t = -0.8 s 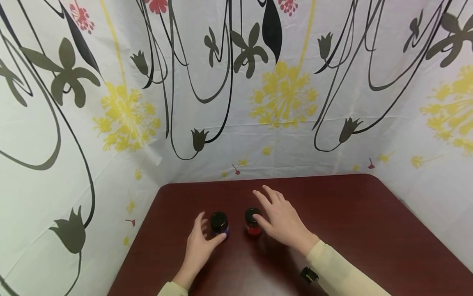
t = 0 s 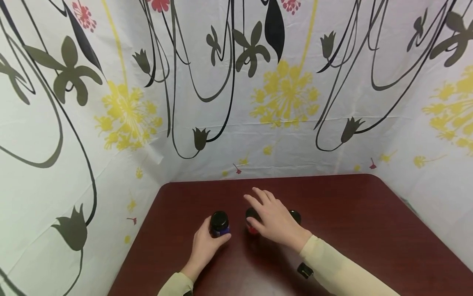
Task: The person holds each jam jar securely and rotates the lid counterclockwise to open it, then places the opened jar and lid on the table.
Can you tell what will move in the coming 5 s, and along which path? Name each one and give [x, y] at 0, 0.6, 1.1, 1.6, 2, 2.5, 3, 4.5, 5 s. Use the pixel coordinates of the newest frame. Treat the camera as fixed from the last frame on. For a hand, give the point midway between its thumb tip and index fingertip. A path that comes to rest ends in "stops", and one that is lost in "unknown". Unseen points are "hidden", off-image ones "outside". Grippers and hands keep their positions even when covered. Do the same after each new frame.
blue-label jam jar: [220, 227] [219, 226] [220, 224] [224, 223] [227, 223] [231, 224] [234, 225] [240, 233] [241, 233]
black jar lid with white underside: [220, 219] [220, 218] [222, 217] [227, 216] [231, 214] [235, 216] [239, 216] [247, 223] [247, 222]
left hand: [227, 224] [228, 226] [229, 223] [232, 222] [236, 222] [239, 224] [243, 226] [250, 233] [250, 233]
right hand: [251, 207] [250, 206] [250, 204] [250, 203] [248, 203] [247, 204] [247, 207] [246, 219] [245, 220]

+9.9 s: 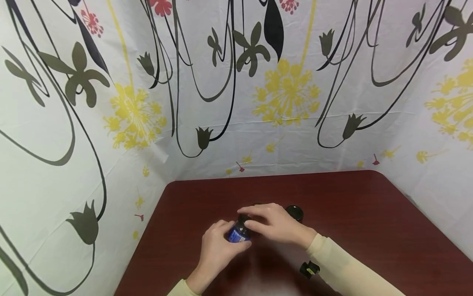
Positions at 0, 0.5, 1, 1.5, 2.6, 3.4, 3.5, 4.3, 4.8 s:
blue-label jam jar: [239, 234] [240, 235] [240, 235] [240, 235] [241, 237] [241, 238] [241, 237] [235, 234] [226, 231]
black jar lid with white underside: [246, 223] [248, 224] [248, 225] [247, 225] [249, 226] [251, 227] [251, 226] [257, 224] [271, 223]
left hand: [251, 234] [252, 236] [253, 237] [251, 236] [253, 237] [252, 239] [251, 238] [243, 235] [234, 232]
right hand: [247, 217] [248, 219] [248, 221] [246, 221] [250, 225] [252, 226] [252, 226] [259, 224] [274, 224]

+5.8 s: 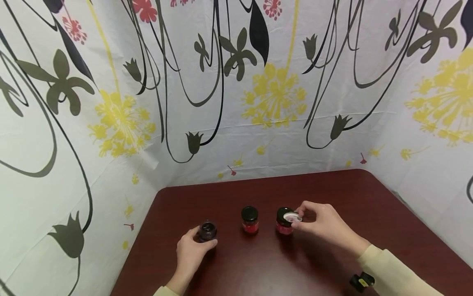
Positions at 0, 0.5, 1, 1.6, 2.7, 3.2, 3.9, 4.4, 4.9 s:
blue-label jam jar: [207, 233] [202, 230] [196, 229] stops
black jar lid with white underside: [293, 218] [313, 221] [333, 226] [341, 227] stops
left hand: [214, 233] [209, 230] [204, 229] [203, 229] [202, 230] [198, 225] [197, 219] [201, 216] [204, 213]
right hand: [301, 222] [322, 227] [338, 230] [342, 227] [343, 230] [342, 223] [342, 213] [335, 206] [328, 201]

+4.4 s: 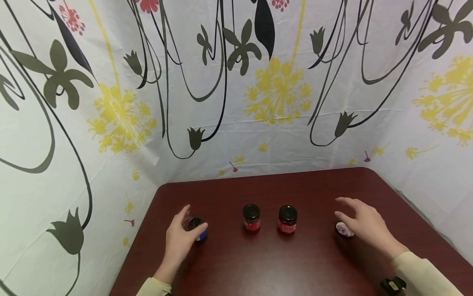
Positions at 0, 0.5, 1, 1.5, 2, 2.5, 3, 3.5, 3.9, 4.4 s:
left hand: [202, 214] [206, 211] [207, 208] [212, 207] [221, 209] [229, 212] [234, 214] [238, 214] [240, 215] [244, 217]
right hand: [339, 206] [332, 201] [326, 197] [321, 193] [317, 191] [314, 191] [308, 192] [301, 193] [298, 194] [292, 196]

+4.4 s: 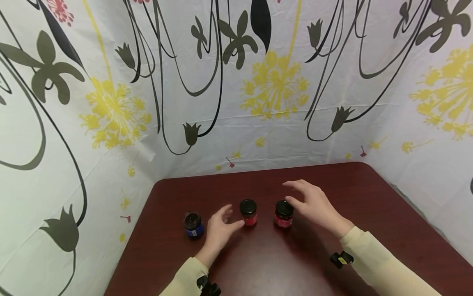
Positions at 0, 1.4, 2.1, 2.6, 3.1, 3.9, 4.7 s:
left hand: [241, 213] [254, 214] [255, 215] [254, 215] [250, 214] [250, 217] [253, 221]
right hand: [289, 192] [281, 193] [279, 194] [280, 194] [278, 194] [271, 196] [267, 198]

